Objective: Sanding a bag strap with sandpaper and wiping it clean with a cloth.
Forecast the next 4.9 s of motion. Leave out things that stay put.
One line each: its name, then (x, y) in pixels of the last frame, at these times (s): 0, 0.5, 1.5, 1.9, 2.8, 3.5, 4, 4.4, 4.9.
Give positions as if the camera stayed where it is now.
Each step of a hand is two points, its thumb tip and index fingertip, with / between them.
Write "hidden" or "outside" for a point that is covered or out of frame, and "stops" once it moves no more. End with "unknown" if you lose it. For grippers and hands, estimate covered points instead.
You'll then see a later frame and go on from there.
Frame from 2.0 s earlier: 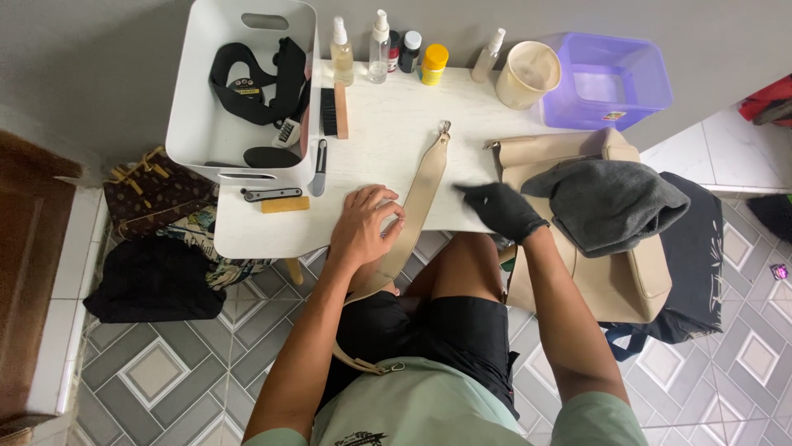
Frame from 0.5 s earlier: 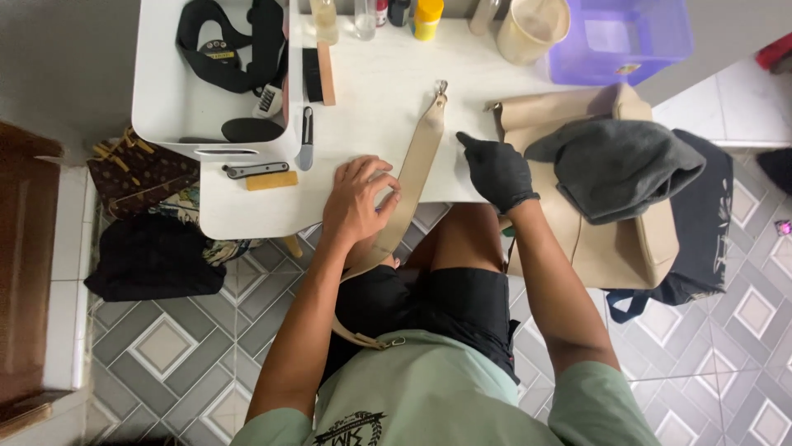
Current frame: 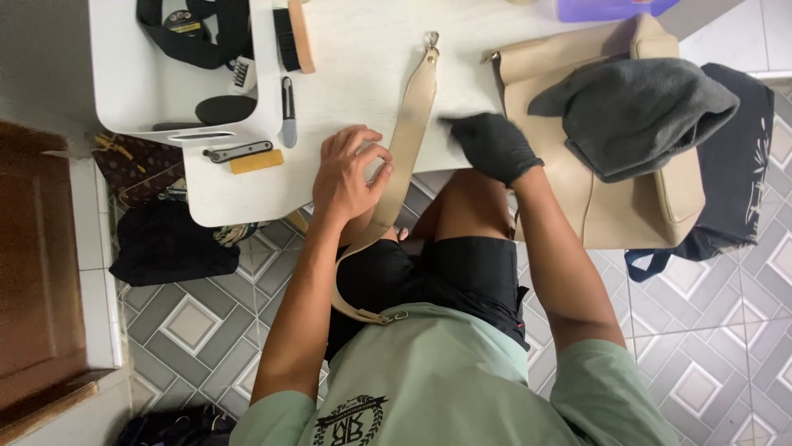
small clear-handled brush: (432, 119) (422, 131) (414, 146) (443, 94) (445, 98) (446, 90) (434, 106) (443, 77) (441, 81)
right hand: (457, 131)/(449, 125) (443, 148)/(434, 137) (442, 148)/(432, 137) (462, 111)/(457, 99) (464, 109)/(461, 101) (461, 109)/(455, 97) (454, 117)/(445, 112) (460, 97)/(451, 86) (459, 98)/(451, 89)

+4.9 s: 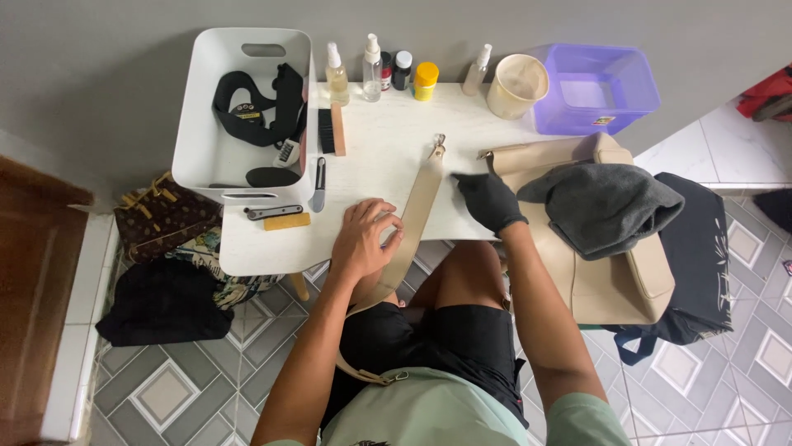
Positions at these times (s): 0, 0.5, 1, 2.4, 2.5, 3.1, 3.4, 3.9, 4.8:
small clear-handled brush: (447, 172) (445, 175) (447, 172) (443, 202) (446, 194) (441, 197) (437, 189) (445, 167) (432, 195)
right hand: (461, 186)/(454, 179) (461, 188)/(455, 178) (466, 188)/(459, 177) (458, 212)/(453, 208) (461, 207)/(457, 201) (453, 208)/(447, 198) (452, 202)/(445, 196) (459, 184)/(458, 178) (447, 201)/(442, 195)

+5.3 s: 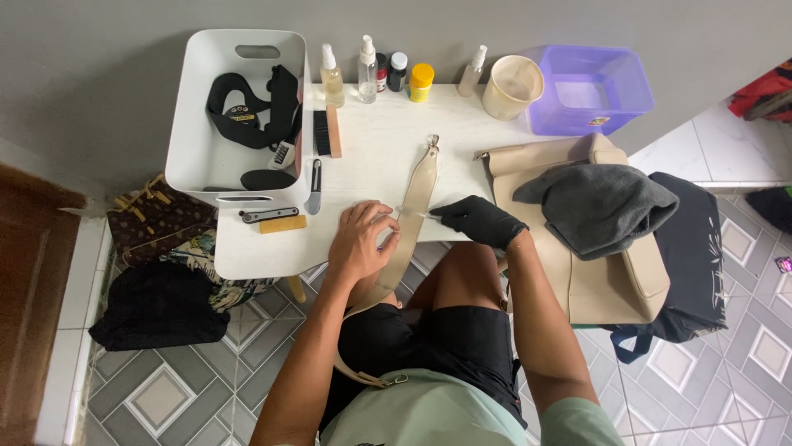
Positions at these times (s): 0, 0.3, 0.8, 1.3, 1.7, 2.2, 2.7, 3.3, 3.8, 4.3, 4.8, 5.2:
small clear-handled brush: (421, 214) (426, 216) (441, 201) (448, 165) (448, 167) (442, 166) (441, 176) (526, 93) (515, 90) stops
dark grey cloth: (601, 209) (601, 209) (601, 209) (601, 209) (601, 209) (601, 209) (601, 209) (601, 209) (612, 202) (583, 198) (491, 209) (487, 193)
right hand: (437, 219)/(432, 212) (437, 221)/(434, 214) (457, 211)/(452, 205) (463, 182)/(458, 173) (460, 180)/(457, 169) (456, 175)/(452, 168) (454, 186)/(453, 183) (532, 117)/(537, 94) (536, 185)/(554, 160) (578, 166)/(568, 179) (404, 223)/(400, 193) (402, 173)/(419, 141)

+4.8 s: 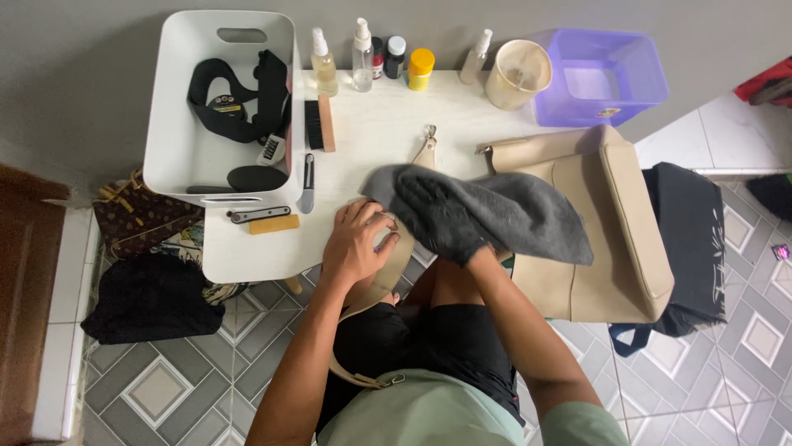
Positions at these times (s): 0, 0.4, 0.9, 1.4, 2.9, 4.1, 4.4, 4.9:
beige leather bag strap: (392, 266) (390, 266) (388, 268) (389, 268) (391, 266) (390, 271) (389, 263) (407, 226)
dark grey cloth: (493, 211) (489, 192) (488, 220) (488, 206) (489, 199) (598, 195) stops
left hand: (394, 238)/(389, 229) (394, 235)/(389, 230) (396, 232)/(390, 227) (398, 234)/(391, 228) (397, 235)/(389, 211) stops
right hand: (400, 223)/(397, 191) (398, 168)/(416, 134) (399, 232)/(400, 203) (407, 208)/(404, 178) (422, 203)/(420, 185) (404, 236)/(397, 206) (404, 210)/(407, 180) (421, 155)/(426, 129)

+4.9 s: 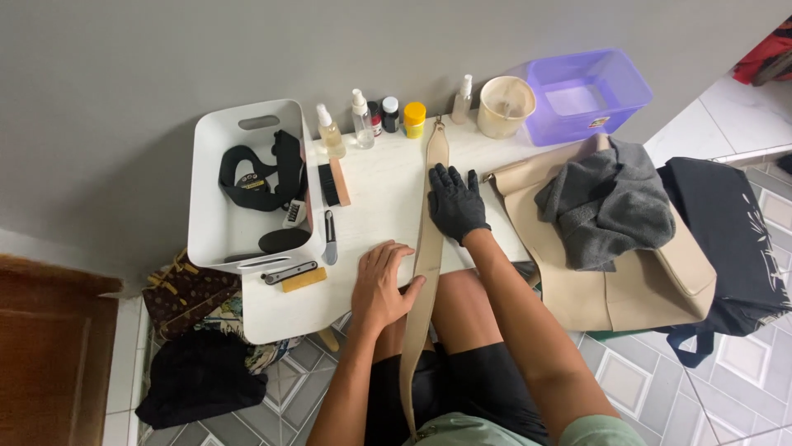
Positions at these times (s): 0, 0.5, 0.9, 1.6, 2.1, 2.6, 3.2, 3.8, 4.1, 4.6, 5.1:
small clear-handled brush: (509, 108) (509, 108) (509, 108) hidden hidden hidden (505, 104) (505, 105) (514, 106) (461, 207) (455, 201)
right hand: (430, 195)/(431, 171) (438, 184)/(438, 156) (464, 176)/(455, 163) (459, 183)/(443, 174) (455, 184)/(440, 175) (454, 181)/(444, 168) (523, 122)/(522, 127) (516, 105)/(517, 105) (538, 116)/(532, 117) (494, 220)/(480, 211) (483, 211)/(471, 206)

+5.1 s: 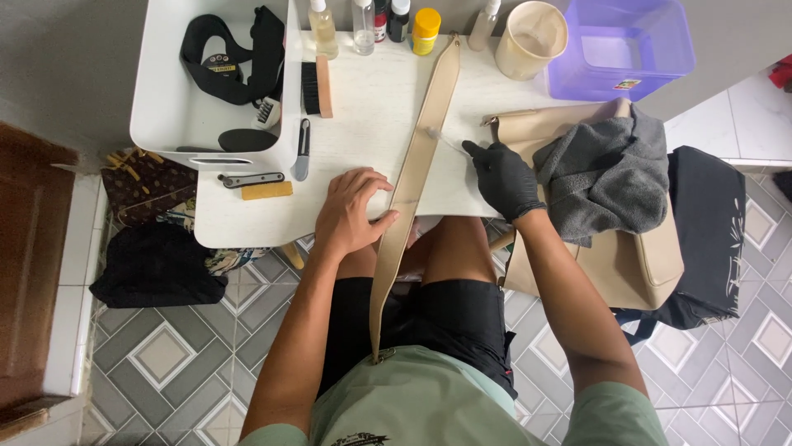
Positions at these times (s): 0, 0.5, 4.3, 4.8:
small clear-handled brush: (449, 142) (426, 187) (450, 130) (436, 165)
right hand: (475, 160)/(464, 151) (463, 195)/(452, 185) (471, 151)/(465, 140) (458, 176)/(448, 170)

